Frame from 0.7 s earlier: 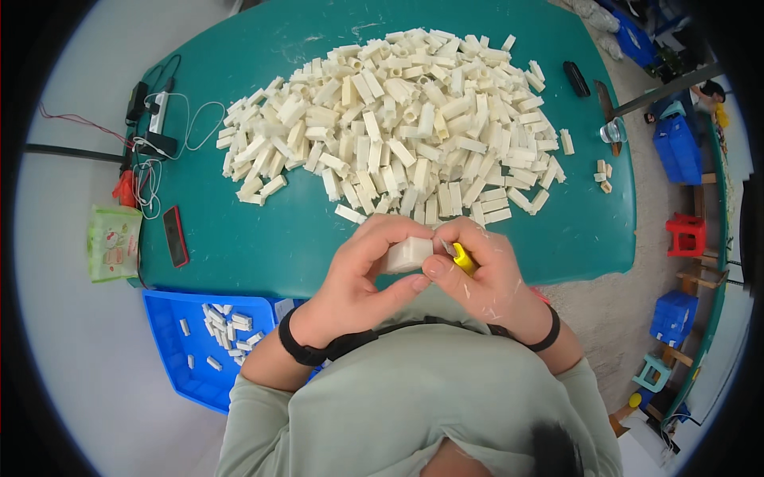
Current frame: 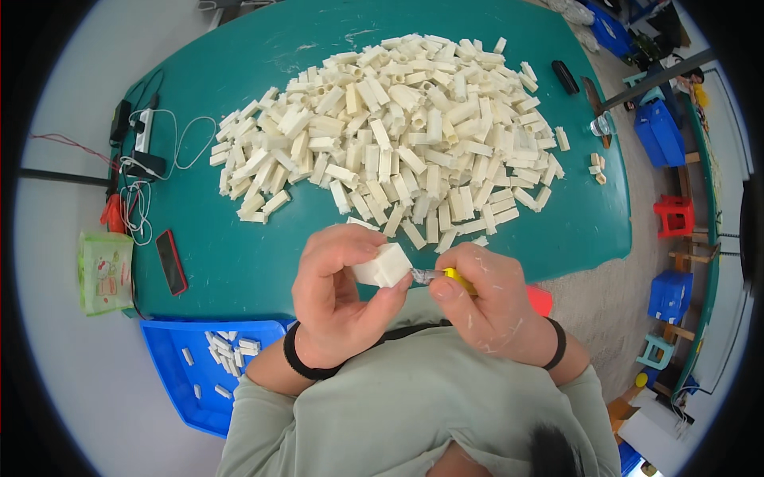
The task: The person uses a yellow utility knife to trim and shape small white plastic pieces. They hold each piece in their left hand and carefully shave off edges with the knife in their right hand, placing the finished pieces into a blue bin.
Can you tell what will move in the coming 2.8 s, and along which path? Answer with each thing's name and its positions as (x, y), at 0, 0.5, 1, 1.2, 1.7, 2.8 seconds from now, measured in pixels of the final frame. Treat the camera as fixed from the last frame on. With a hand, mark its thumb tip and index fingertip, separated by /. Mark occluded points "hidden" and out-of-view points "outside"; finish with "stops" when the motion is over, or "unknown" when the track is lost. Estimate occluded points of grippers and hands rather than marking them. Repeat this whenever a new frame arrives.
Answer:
white rectangular plastic piece: (382, 266) (390, 261) (432, 346) (391, 284) (353, 301) (357, 301)
yellow utility knife: (454, 279) (456, 270) (460, 246) (460, 265) (433, 300) (426, 277)
left hand: (404, 278)/(369, 251) (404, 275)/(374, 251) (428, 334)/(421, 311) (413, 316)/(394, 272) (376, 316)/(354, 272) (368, 328)/(350, 285)
right hand: (427, 288)/(444, 277) (428, 279)/(450, 271) (437, 260)/(458, 259) (441, 273)/(454, 275) (403, 322)/(425, 302) (398, 298)/(427, 275)

